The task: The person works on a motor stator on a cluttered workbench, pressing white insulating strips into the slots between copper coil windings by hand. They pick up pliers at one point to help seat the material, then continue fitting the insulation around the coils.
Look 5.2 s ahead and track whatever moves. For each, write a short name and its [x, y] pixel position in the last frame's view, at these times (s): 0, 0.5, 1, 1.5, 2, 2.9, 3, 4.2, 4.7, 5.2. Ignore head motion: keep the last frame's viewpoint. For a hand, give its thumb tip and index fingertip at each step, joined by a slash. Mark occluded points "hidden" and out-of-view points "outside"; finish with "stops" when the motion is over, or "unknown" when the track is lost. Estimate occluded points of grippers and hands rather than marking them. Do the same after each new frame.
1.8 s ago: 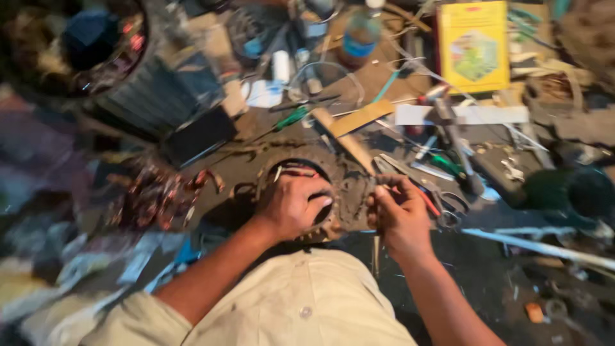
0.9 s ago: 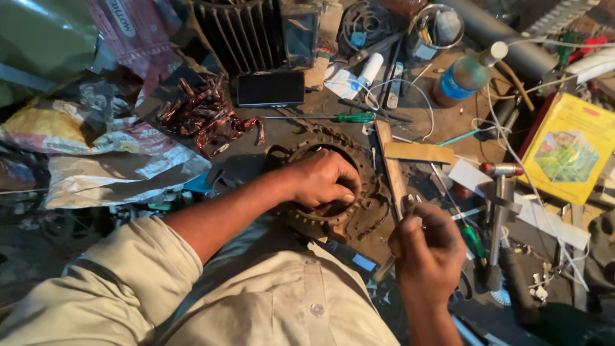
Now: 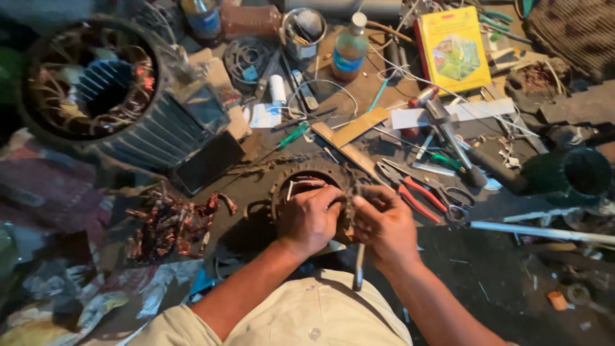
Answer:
metal scraping knife with silver handle: [360, 240] [438, 213] [384, 207] [365, 197] [440, 169] [409, 223] [416, 215] [427, 187] [412, 203] [383, 205]
left hand: [340, 204]/[343, 198] [361, 196]/[351, 192] [309, 182]/[322, 187] [329, 201]/[333, 195] [342, 196]/[340, 191] [350, 197]/[350, 193] [350, 197]/[351, 192] [363, 205]/[353, 196] [321, 173]/[338, 195] [345, 201]/[348, 196]
right hand: [359, 200]/[359, 193] [433, 193]/[433, 178] [373, 211]/[361, 201] [353, 198]/[344, 189] [425, 166]/[420, 159] [405, 190]/[409, 170] [397, 187]/[402, 166] [409, 187]/[415, 174] [390, 204]/[390, 197] [369, 208]/[357, 189]

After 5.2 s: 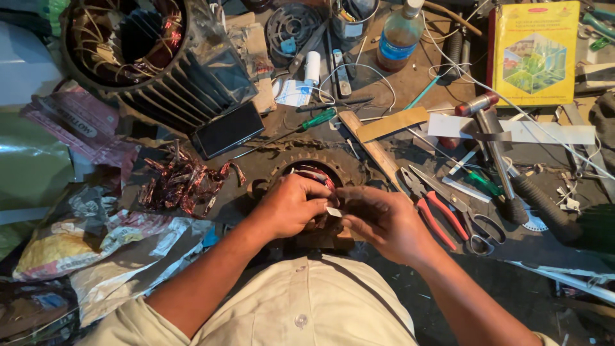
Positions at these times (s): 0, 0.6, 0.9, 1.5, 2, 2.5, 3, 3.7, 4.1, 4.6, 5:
metal scraping knife with silver handle: [363, 221] [391, 216] [394, 205] [385, 190] [361, 238] [440, 254] [389, 265] [372, 266] [322, 234] hidden hidden
left hand: [327, 205]/[333, 201] [334, 204]/[335, 199] [333, 212]/[338, 205] [332, 212]/[342, 201] [335, 208]/[338, 200] [328, 200]/[335, 190] [317, 223]/[319, 217] [308, 224]/[316, 222] [305, 212]/[317, 202] unknown
right hand: [346, 221]/[339, 197] [369, 224]/[360, 205] [381, 206]/[369, 194] [346, 227]/[325, 218] [348, 219]/[359, 198] [466, 224]/[483, 201] [381, 250]/[389, 234] [388, 236]/[380, 219] [306, 234]/[322, 226] [312, 204]/[325, 197] [310, 212]/[317, 206]

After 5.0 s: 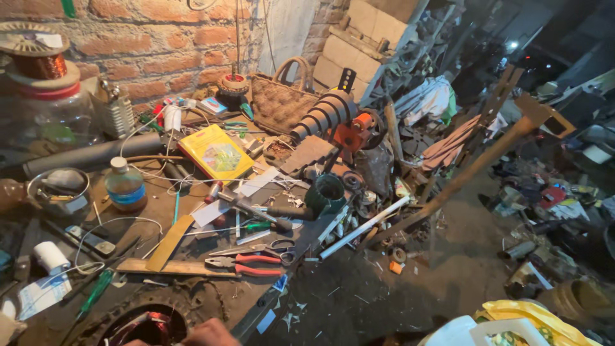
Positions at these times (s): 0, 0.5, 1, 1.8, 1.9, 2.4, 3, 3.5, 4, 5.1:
metal scraping knife with silver handle: hidden hidden hidden hidden hidden outside [238, 320] outside outside [222, 325]
right hand: outside/[162, 344] outside/[164, 343] outside/[177, 342] [206, 337]/[190, 332] outside/[201, 329] outside outside/[209, 340] outside outside outside

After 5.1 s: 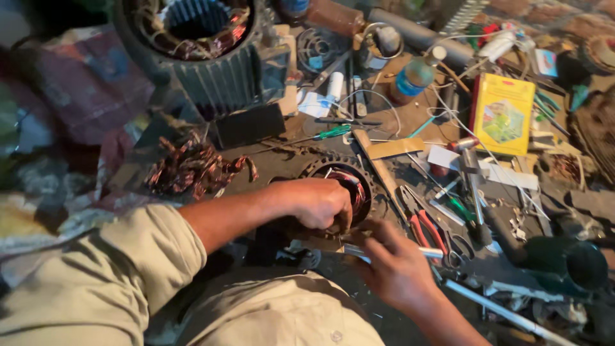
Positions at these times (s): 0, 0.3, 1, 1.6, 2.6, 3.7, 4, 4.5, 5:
metal scraping knife with silver handle: [392, 252] [386, 238] [338, 250] [348, 287] [362, 276] [366, 274] [376, 261] [329, 260] [347, 265]
left hand: [324, 219]/[346, 228] [326, 224]/[340, 228] [326, 228]/[341, 225] [336, 228]/[343, 233] [326, 227]/[342, 228] [320, 220]/[341, 229] [323, 221]/[343, 225] [323, 225]/[341, 228] [320, 226]/[341, 230]
right hand: [353, 265]/[352, 241] [351, 253]/[332, 235] [336, 239]/[345, 234] [344, 270]/[349, 270] [361, 262]/[371, 251] [339, 258]/[353, 237] [342, 250]/[347, 229] [341, 244]/[361, 237] [341, 257]/[358, 248]

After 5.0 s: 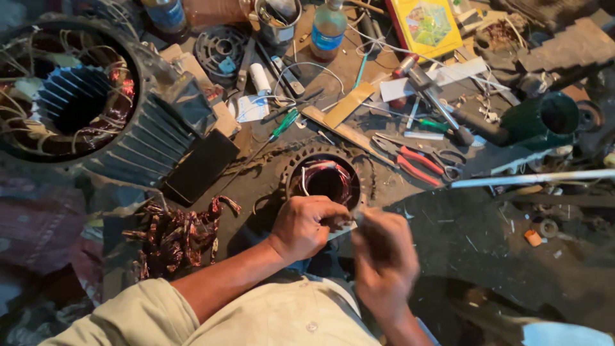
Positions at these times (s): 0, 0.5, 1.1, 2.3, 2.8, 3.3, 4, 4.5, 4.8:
metal scraping knife with silver handle: [370, 245] [356, 233] [377, 257] [356, 230] [420, 233] [397, 211] [411, 259] [362, 236] [376, 243]
right hand: [360, 241]/[370, 225] [338, 230]/[349, 212] [376, 234]/[396, 211] [347, 217]/[348, 206] [414, 218]/[417, 206] [356, 245]/[337, 223] [425, 239]/[413, 226] [348, 233]/[352, 210] [370, 239]/[374, 219]

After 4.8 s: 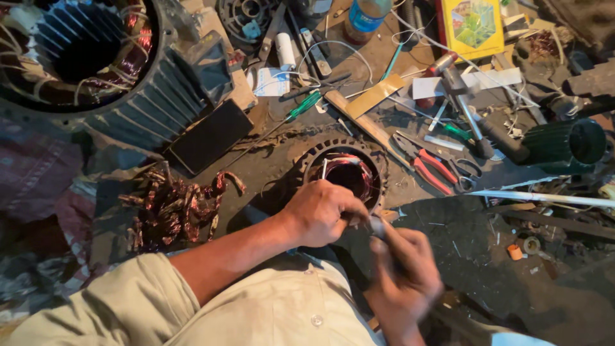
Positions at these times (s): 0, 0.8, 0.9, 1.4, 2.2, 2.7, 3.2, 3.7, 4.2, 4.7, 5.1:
metal scraping knife with silver handle: [389, 252] [388, 247] [387, 249] [371, 232] [356, 243] [392, 267] [419, 230] [404, 253] [368, 243] [368, 236] [451, 148]
left hand: [347, 219]/[363, 218] [357, 208]/[365, 203] [355, 208]/[365, 204] [351, 217]/[362, 212] [354, 225]/[361, 216] [350, 221]/[364, 217] [335, 229]/[356, 223] [348, 220]/[363, 218] [348, 226]/[364, 217] [343, 221]/[359, 215] [351, 220]/[358, 213]
right hand: [382, 246]/[391, 227] [389, 240]/[381, 215] [387, 240]/[378, 217] [365, 221]/[369, 211] [362, 230]/[362, 222] [398, 241]/[396, 230] [369, 250]/[353, 231] [394, 232]/[405, 216] [373, 234]/[385, 220] [358, 228]/[368, 219] [435, 153]/[443, 134]

